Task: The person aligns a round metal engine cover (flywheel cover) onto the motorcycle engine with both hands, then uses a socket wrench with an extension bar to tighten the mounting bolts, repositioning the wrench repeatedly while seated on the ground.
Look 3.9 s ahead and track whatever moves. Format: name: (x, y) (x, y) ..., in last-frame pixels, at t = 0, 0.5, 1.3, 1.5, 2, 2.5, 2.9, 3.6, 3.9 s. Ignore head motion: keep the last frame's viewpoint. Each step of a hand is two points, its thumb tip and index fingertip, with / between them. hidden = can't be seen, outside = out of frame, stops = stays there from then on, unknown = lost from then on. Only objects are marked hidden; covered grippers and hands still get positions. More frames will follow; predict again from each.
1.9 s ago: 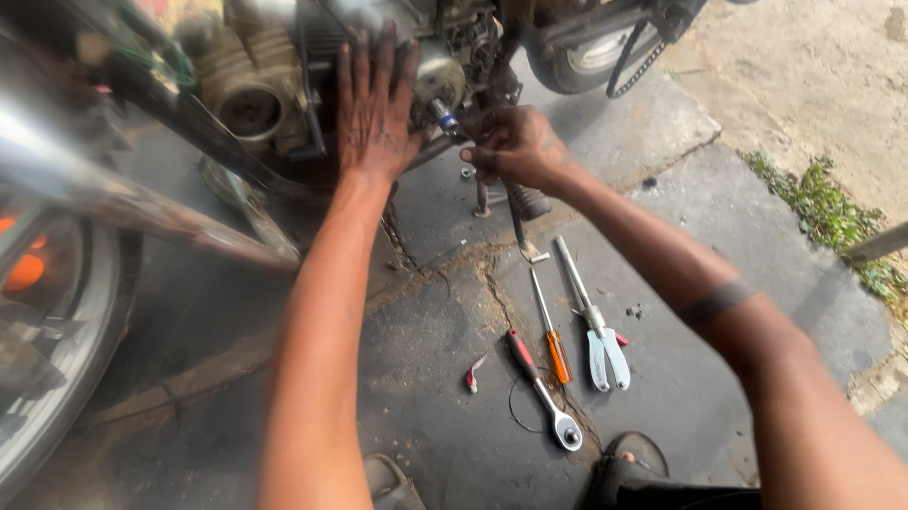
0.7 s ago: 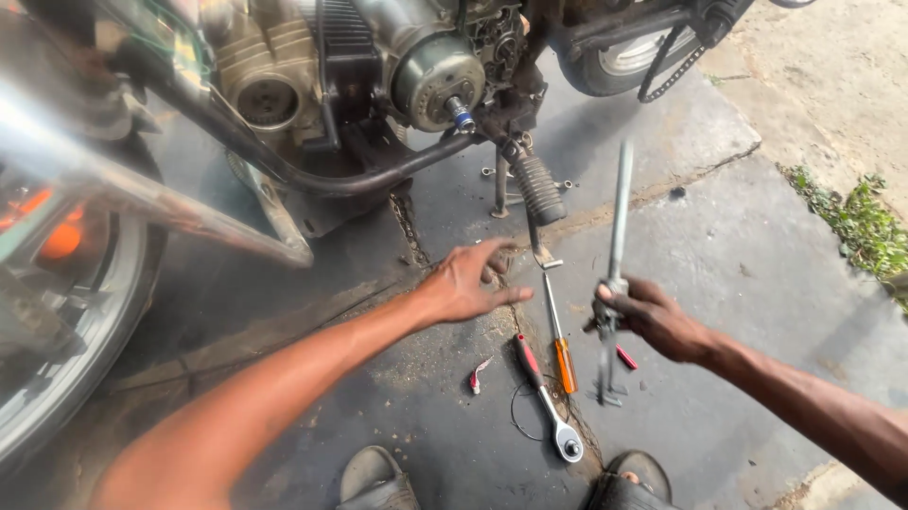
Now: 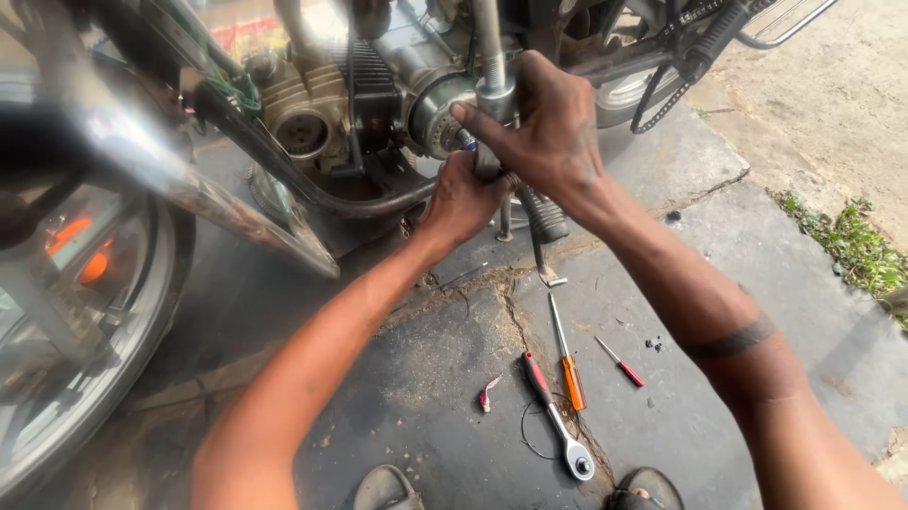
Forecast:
silver flywheel holder tool: (494, 96) (496, 120) (365, 170) (370, 164) (381, 185) (390, 190) (397, 200) (372, 218) (371, 220)
left hand: (515, 177)/(507, 188) (530, 216)/(507, 175) (451, 210)/(455, 189) (477, 177)/(442, 161) (463, 189)/(436, 186) (479, 165)/(440, 173) (467, 165)/(467, 176) (465, 187)/(443, 199) (464, 182)/(449, 186)
right hand: (462, 112)/(510, 100) (472, 102)/(484, 130) (373, 178)/(373, 161) (381, 174)/(375, 158) (389, 175)/(356, 145) (377, 184)/(334, 169) (376, 209)/(346, 195) (368, 230)/(349, 220) (374, 231)/(356, 228)

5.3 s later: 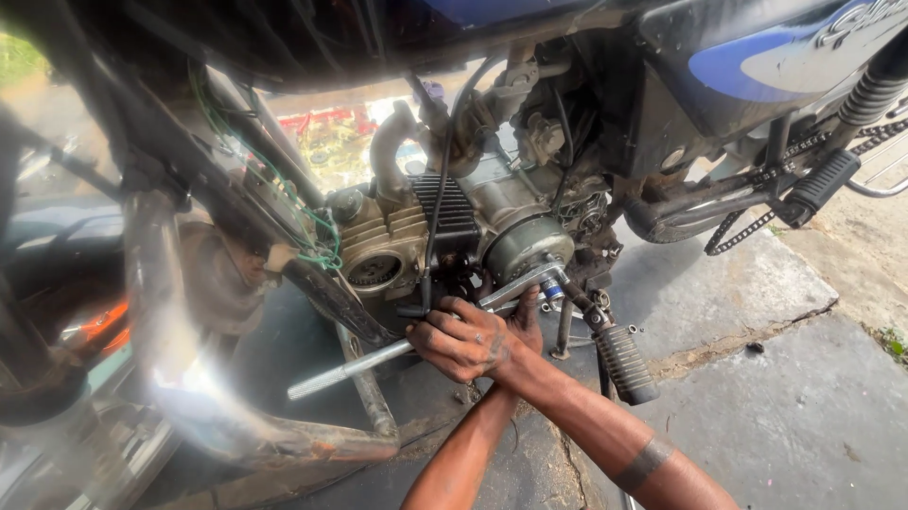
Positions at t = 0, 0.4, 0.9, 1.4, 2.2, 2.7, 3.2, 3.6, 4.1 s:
silver flywheel holder tool: (433, 336) (431, 326) (431, 342) (460, 357) (447, 358) (443, 343) (442, 337) (444, 334) (441, 328)
left hand: (535, 293)/(499, 283) (538, 293)/(489, 283) (531, 293)/(511, 280) (574, 363)/(535, 307) (560, 322)/(525, 335) (541, 316)/(520, 331) (529, 301)/(515, 305) (539, 299)/(528, 307) (520, 313)/(520, 298)
right hand: (425, 337)/(410, 329) (421, 323)/(412, 318) (428, 349)/(408, 342) (445, 387)/(435, 358) (387, 422)/(427, 380) (373, 389)/(417, 365) (380, 404)/(420, 361) (384, 396)/(423, 355) (390, 384)/(425, 347)

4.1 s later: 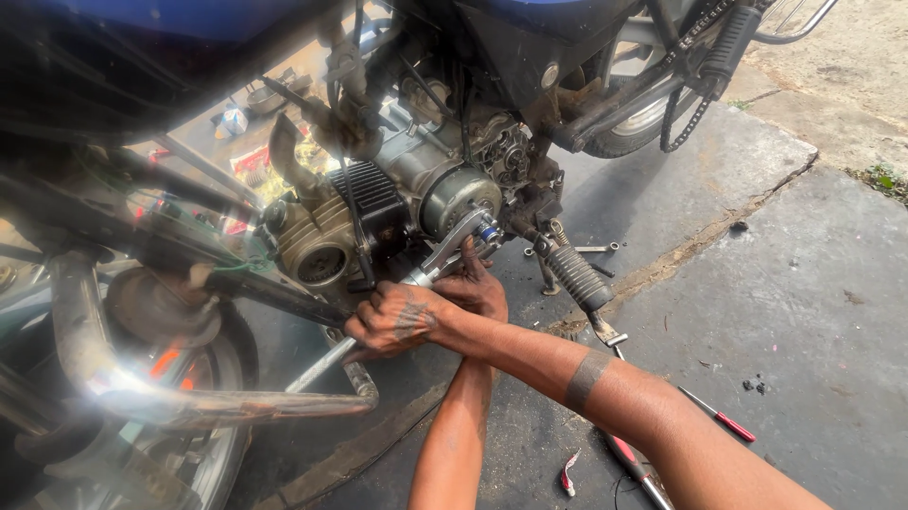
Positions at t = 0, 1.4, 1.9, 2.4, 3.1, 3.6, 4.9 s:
left hand: (468, 265)/(469, 251) (416, 265)/(407, 298) (452, 268)/(440, 278) (447, 263)/(423, 295) (425, 255)/(387, 300) (445, 250)/(400, 273) (479, 272)/(469, 289)
right hand: (352, 357)/(375, 318) (355, 335)/(347, 334) (351, 338)/(350, 336) (348, 348)/(354, 339) (339, 356)/(341, 338) (360, 325)/(364, 313) (366, 349)/(337, 303)

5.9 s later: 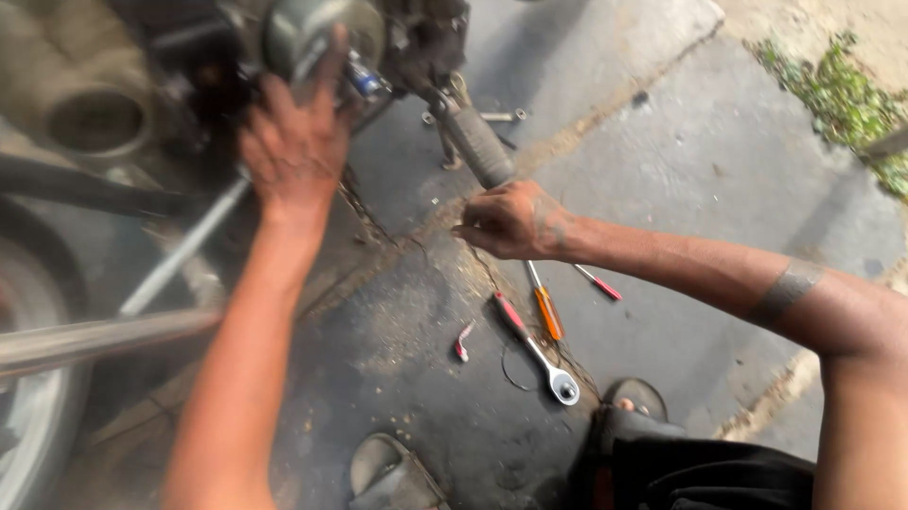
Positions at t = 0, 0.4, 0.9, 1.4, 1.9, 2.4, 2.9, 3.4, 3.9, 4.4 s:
silver flywheel holder tool: (251, 173) (265, 142) (265, 140) (245, 146) (248, 152) stops
red-handled ratchet wrench: (533, 348) (538, 329) (552, 344) (499, 204) (485, 125) (453, 20) outside (417, 9) outside outside
chrome socket with blue band: (365, 82) (365, 82) (365, 82) (365, 82) (365, 82) (365, 82) (343, 73) (346, 67) (331, 66) (341, 63)
left hand: (349, 105)/(335, 34) (381, 87)/(335, 44) (382, 83)/outside (377, 86)/outside (378, 89)/(332, 4) (369, 90)/(330, 9) (339, 81)/(329, 16) (306, 82)/(327, 8) (300, 79)/(311, 9) (302, 79)/(322, 6)
right hand: (457, 237)/(478, 232) (536, 316)/(539, 307) (552, 366)/(563, 357) (464, 221)/(488, 205) (419, 151)/(452, 118) (399, 119)/(422, 69) (378, 112)/(406, 57) (384, 83)/(385, 48) (371, 89)/(362, 34) (385, 91)/(378, 33)

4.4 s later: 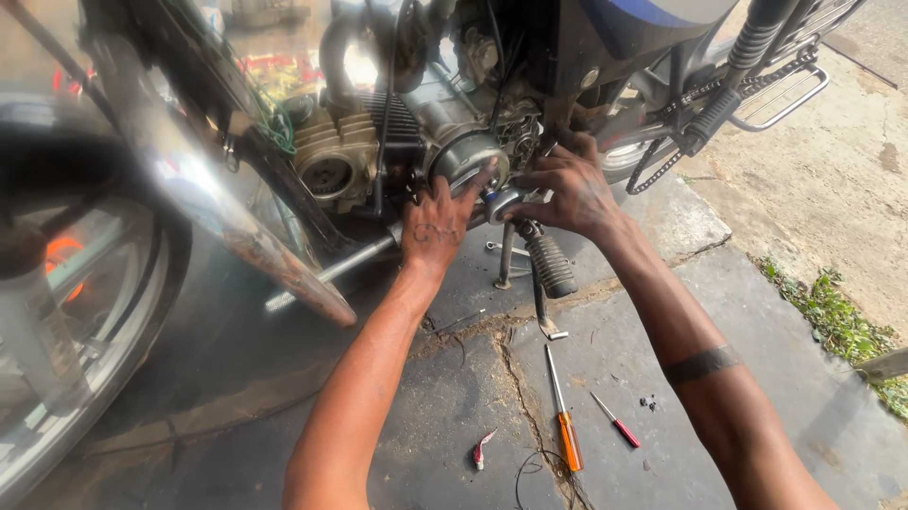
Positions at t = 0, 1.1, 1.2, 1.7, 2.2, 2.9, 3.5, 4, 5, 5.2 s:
silver flywheel holder tool: (390, 238) (403, 243) (404, 238) (394, 259) (385, 262) (404, 262) (405, 261) (414, 250) (423, 254) (422, 252)
red-handled ratchet wrench: (567, 170) (574, 175) (579, 164) (571, 168) (575, 170) (556, 162) (588, 153) (595, 156) (581, 179) (583, 175)
chrome socket with blue band: (491, 197) (493, 202) (495, 201) (495, 208) (492, 203) (494, 215) (507, 202) (516, 200) hidden hidden
left hand: (447, 199)/(490, 164) (471, 220)/(491, 172) (458, 273)/(512, 264) (348, 291)/(334, 295) (369, 270)/(304, 255) (391, 273)/(309, 257) (398, 273)/(328, 270) (426, 257)/(346, 266) (429, 265)/(339, 243) (427, 272)/(340, 250)
right hand: (510, 220)/(516, 186) (530, 218)/(543, 186) (539, 215)/(552, 180) (537, 211)/(537, 178) (539, 206)/(547, 184) (541, 196)/(535, 188) (542, 202)/(522, 169) (540, 202)/(534, 176) (506, 211)/(523, 187) (506, 207)/(521, 188)

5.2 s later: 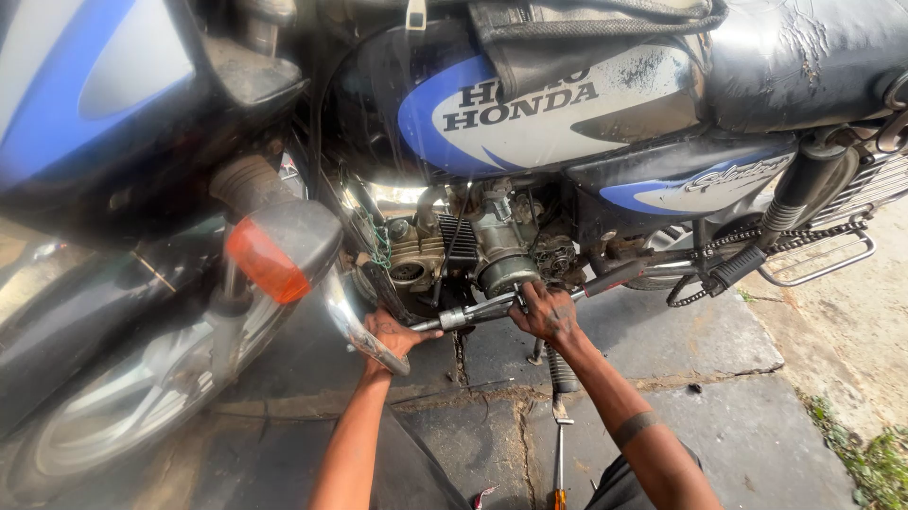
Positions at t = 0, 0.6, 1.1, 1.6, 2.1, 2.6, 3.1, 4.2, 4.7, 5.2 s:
red-handled ratchet wrench: (577, 295) (579, 292) (578, 296) (579, 298) (566, 310) (574, 281) (567, 312) (557, 298) (564, 306) (570, 292)
right hand: (512, 304)/(527, 292) (509, 304)/(530, 295) (513, 299)/(527, 290) (521, 329)/(543, 299) (524, 326)/(547, 309) (524, 328)/(534, 301) (523, 328)/(540, 309) (526, 320)/(531, 306) (513, 319)/(537, 298) (519, 328)/(527, 297)

